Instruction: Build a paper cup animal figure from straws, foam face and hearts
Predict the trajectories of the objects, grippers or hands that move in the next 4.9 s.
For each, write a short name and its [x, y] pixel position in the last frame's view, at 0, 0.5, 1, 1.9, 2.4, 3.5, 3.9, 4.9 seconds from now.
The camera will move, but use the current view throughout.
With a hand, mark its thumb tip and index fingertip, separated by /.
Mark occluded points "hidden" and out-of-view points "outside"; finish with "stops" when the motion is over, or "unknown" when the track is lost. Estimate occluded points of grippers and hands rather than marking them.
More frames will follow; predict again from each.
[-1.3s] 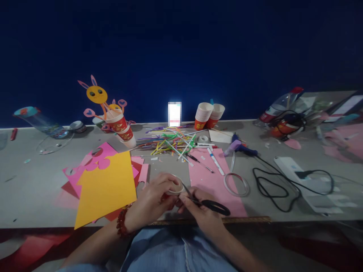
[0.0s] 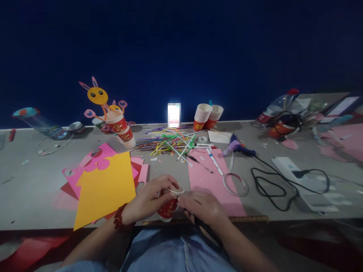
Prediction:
red and white paper cup: [169, 202] [168, 210] [170, 209] [178, 191] [177, 191] [177, 196] [178, 193] [177, 190]
black-handled scissors: [200, 224] [193, 236] [202, 216] [211, 211] [213, 204] [209, 197] [208, 196] [206, 195]
left hand: [176, 193]/[178, 198] [179, 195]/[178, 201] [178, 190]/[176, 198] [176, 193]/[179, 181] [177, 197]/[179, 175] [181, 205]/[189, 186] [178, 200]/[188, 189] [178, 202]/[182, 177]
right hand: [181, 203]/[178, 210] [182, 208]/[182, 214] [192, 206]/[186, 210] [185, 193]/[183, 196] [189, 193]/[182, 195] [188, 202]/[193, 204] [189, 201]/[194, 201] [186, 197]/[189, 198]

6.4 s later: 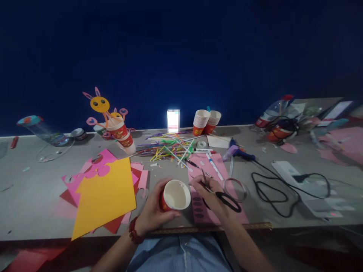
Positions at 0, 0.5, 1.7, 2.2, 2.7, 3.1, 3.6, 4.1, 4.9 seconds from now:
red and white paper cup: [175, 196] [168, 188] [166, 180] [166, 180] [163, 179] [160, 179] [160, 179] [160, 178] [163, 178]
black-handled scissors: [214, 193] [209, 191] [191, 216] [192, 217] [189, 217] [189, 208] [189, 205] [189, 203] [188, 201]
left hand: [179, 214]/[171, 180] [164, 179]/[174, 180] [163, 174]/[173, 176] [163, 174]/[173, 177] unknown
right hand: [191, 182]/[192, 188] [189, 177]/[188, 184] [176, 202]/[171, 201] [176, 202]/[171, 201] [174, 202]/[169, 202] [176, 192]/[175, 197] [174, 190]/[176, 192] unknown

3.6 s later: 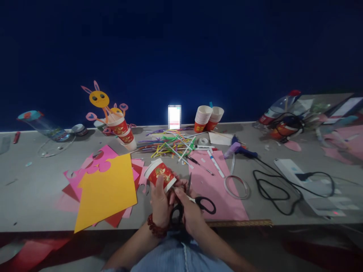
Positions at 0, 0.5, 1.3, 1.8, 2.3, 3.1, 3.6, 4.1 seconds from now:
black-handled scissors: [190, 202] [190, 200] [189, 198] [190, 199] [190, 199] [188, 199] [186, 195] [186, 200]

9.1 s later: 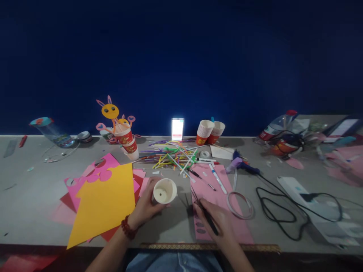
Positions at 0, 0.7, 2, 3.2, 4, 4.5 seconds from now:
red and white paper cup: [164, 193] [158, 184] stops
white straw: hidden hidden hidden [214, 161] [194, 185] [201, 217]
green bendy straws: hidden hidden hidden [206, 169] [194, 190] [196, 216]
left hand: [168, 203]/[163, 181] [160, 190]/[152, 171] [178, 224]/[186, 219] [190, 193]/[193, 191] [192, 177]/[194, 178] [193, 197]/[197, 199]

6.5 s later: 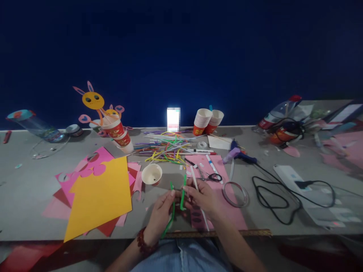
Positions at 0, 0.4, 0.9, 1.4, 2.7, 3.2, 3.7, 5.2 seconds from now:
white straw: [199, 198] [200, 201] [205, 191] [209, 210] [300, 259] outside [300, 263] [201, 201]
green bendy straws: [177, 202] [178, 203] [180, 195] [183, 196] [175, 205] [174, 204] [176, 208] [168, 202]
left hand: [175, 190]/[182, 195] [183, 195]/[189, 197] [179, 198]/[183, 201] [177, 199]/[181, 197] [178, 207]/[178, 216] [178, 206]/[179, 211] [180, 209]/[179, 218] [170, 193]/[179, 205]
right hand: [182, 186]/[187, 191] [183, 191]/[182, 194] [188, 187]/[190, 193] [192, 191]/[199, 197] [276, 233]/[278, 245] [300, 240]/[300, 247] [294, 231]/[291, 246] [185, 189]/[184, 190]

